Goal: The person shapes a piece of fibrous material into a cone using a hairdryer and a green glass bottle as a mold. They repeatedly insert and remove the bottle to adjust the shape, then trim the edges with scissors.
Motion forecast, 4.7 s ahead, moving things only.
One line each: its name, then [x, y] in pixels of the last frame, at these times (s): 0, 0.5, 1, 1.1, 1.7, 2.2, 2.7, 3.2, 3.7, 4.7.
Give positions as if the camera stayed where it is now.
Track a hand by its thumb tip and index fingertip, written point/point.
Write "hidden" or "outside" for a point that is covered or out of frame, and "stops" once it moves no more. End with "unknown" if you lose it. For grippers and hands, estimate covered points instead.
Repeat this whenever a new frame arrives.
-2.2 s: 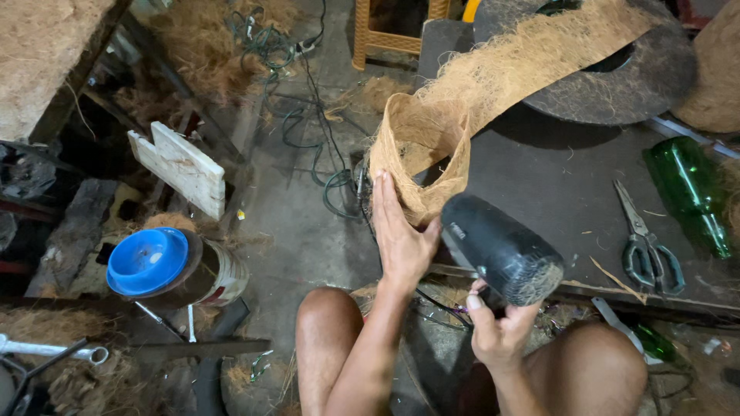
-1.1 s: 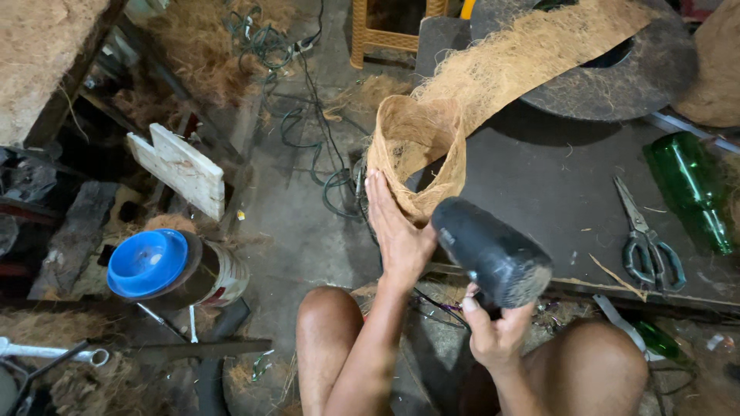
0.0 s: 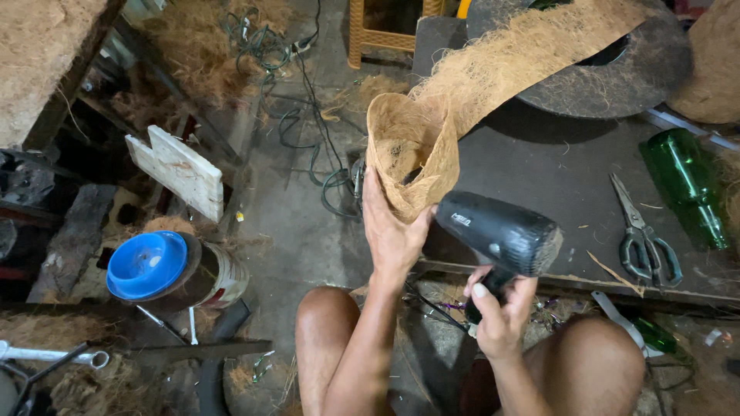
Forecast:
cone-shaped coconut fibre band: [413, 155] [402, 157] [399, 159] [395, 160] [385, 165] [532, 216] [610, 264] [662, 249] [706, 262] outside
dark grey hairdryer: [498, 238] [519, 212] [512, 182] [502, 176] [513, 204] stops
left hand: [433, 206]/[368, 170] [422, 213]/[353, 170] [420, 213]/[353, 173] [413, 212]/[347, 173] [392, 236]/[320, 192] [503, 287]/[453, 212] [542, 323]/[557, 277] [616, 308]/[589, 238] [682, 343]/[637, 264] [642, 312]/[601, 248]
right hand: [479, 288]/[493, 271] [505, 256]/[511, 244] [479, 215]/[511, 209] [468, 211]/[504, 201] [489, 192]/[501, 179] [602, 192]/[601, 172] [712, 229]/[700, 240] [674, 310]/[696, 285] [658, 317]/[647, 317] [738, 389]/outside

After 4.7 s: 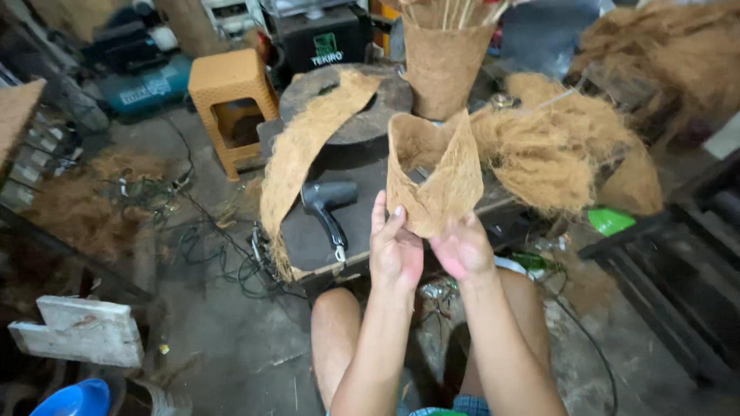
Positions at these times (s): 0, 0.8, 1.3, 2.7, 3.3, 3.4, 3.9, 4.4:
cone-shaped coconut fibre band: [432, 176] [418, 173] [426, 170] [421, 178] [424, 183] [422, 185] stops
left hand: [403, 207]/[382, 191] [400, 200]/[371, 187] [414, 193]/[377, 182] [408, 170]/[405, 169] [411, 179]/[408, 179] [413, 181]/[410, 182] [406, 209]/[405, 158] [417, 199]/[405, 132]
right hand: [445, 213]/[444, 183] [428, 194]/[431, 169] [434, 193]/[438, 168] [426, 202]/[422, 176] [427, 201]/[422, 178] [428, 202]/[422, 181] [436, 191]/[438, 178] [413, 203]/[424, 171]

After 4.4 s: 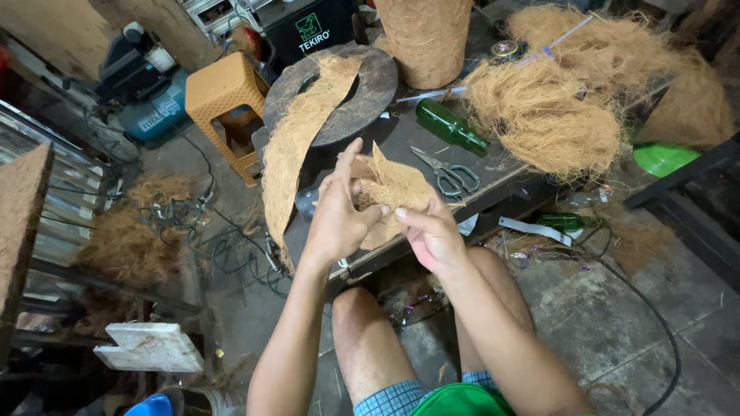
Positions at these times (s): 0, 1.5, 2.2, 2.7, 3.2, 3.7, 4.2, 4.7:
left hand: [388, 213]/[362, 141] [359, 222]/[349, 182] [409, 229]/[371, 205] [405, 251]/[357, 215] [389, 255]/[364, 218] [388, 252]/[363, 216] [388, 249]/[358, 212] [402, 244]/[360, 210]
right hand: [393, 211]/[403, 170] [414, 220]/[416, 218] [422, 212]/[426, 192] stops

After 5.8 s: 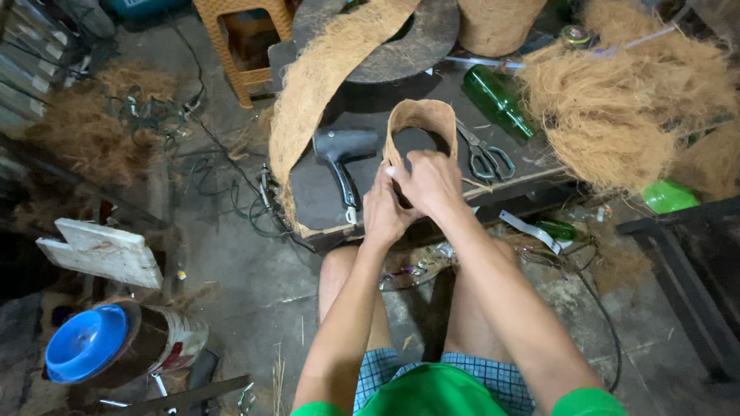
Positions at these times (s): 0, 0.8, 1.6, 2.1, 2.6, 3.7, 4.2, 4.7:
cone-shaped coconut fibre band: [421, 141] [418, 137] [425, 144] [437, 160] [422, 156] [424, 149] [415, 148] [415, 148]
green-handled scissors: [482, 154] [482, 154] [482, 154] [482, 154] [482, 154] [482, 154] [481, 149] [492, 135]
left hand: [428, 210]/[387, 162] [406, 156]/[397, 126] [404, 170]/[399, 165] [377, 186]/[384, 159] [391, 166]/[393, 141] [404, 191]/[399, 152] [360, 194]/[355, 168] [340, 190]/[338, 169]
right hand: [394, 171]/[409, 166] [446, 168]/[447, 170] [490, 148]/[478, 132] [478, 156]/[485, 135] [458, 164]/[456, 154] [503, 131]/[521, 104] [472, 173]/[478, 158] [485, 163]/[487, 150]

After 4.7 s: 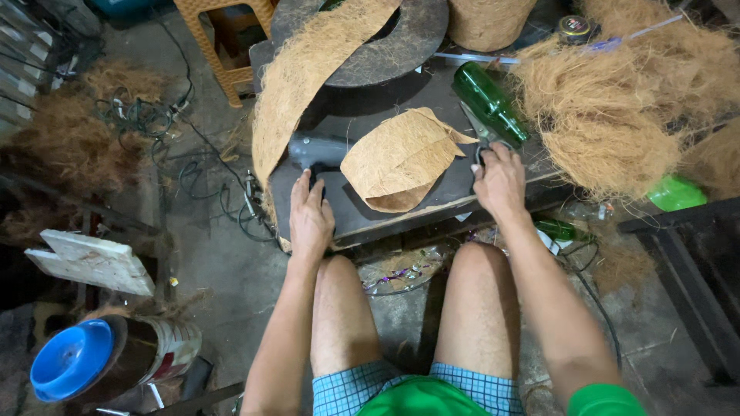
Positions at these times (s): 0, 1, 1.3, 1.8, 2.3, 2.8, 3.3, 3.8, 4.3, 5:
dark grey hairdryer: [314, 155] [319, 129] stops
green glass bottle: [488, 102] [488, 102] [488, 102] [500, 100] [487, 216] [447, 213] [445, 221] [434, 228] [442, 222] [456, 207]
left hand: [325, 204]/[322, 181] [334, 172]/[325, 145] [368, 198]/[357, 155] [385, 207]/[380, 152] [383, 200]/[379, 151] [382, 206]/[376, 159] [378, 212]/[368, 166] [386, 222]/[373, 171] [388, 222]/[378, 170] [392, 207]/[391, 158]
right hand: [478, 170]/[481, 156] [476, 159]/[483, 146] [498, 137]/[511, 119] [498, 133]/[517, 124] [486, 262]/[504, 247] [468, 257]/[481, 241] [457, 266]/[474, 249] [451, 270]/[468, 256] [459, 267]/[472, 230] [472, 252]/[485, 216]

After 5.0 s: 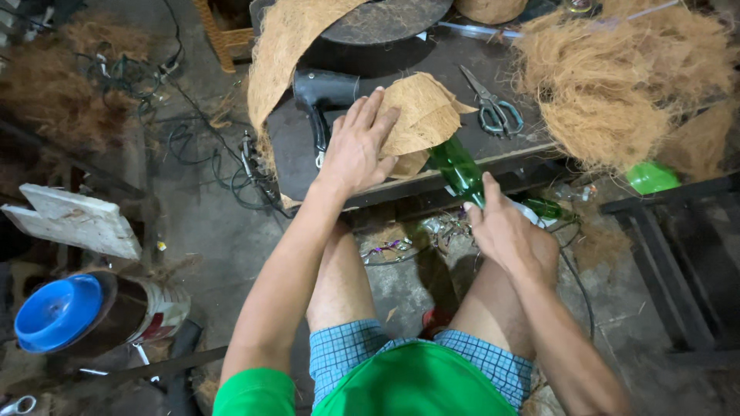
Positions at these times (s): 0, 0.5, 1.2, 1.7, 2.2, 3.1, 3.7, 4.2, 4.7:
cone-shaped coconut fibre band: [416, 119] [411, 119] [404, 110] [404, 110] [407, 110] [397, 113] [403, 117] [380, 126] [373, 131]
green glass bottle: [457, 168] [442, 176] [439, 174] [435, 176] [428, 181] [417, 193] [445, 179] [444, 168] [424, 174]
left hand: [394, 163]/[397, 113] [389, 164]/[383, 113] [387, 167]/[370, 125] [386, 167]/[369, 123] [363, 141]/[359, 111] [341, 148]/[344, 139] [352, 128]/[358, 120] [332, 123]/[340, 114] [325, 120]/[336, 115]
right hand: [470, 211]/[484, 177] [451, 219]/[467, 186] [453, 218]/[467, 185] [444, 221]/[461, 184] [442, 219]/[454, 182] [432, 234]/[435, 196] [454, 221]/[471, 181] [467, 211]/[479, 171] [448, 207]/[456, 171]

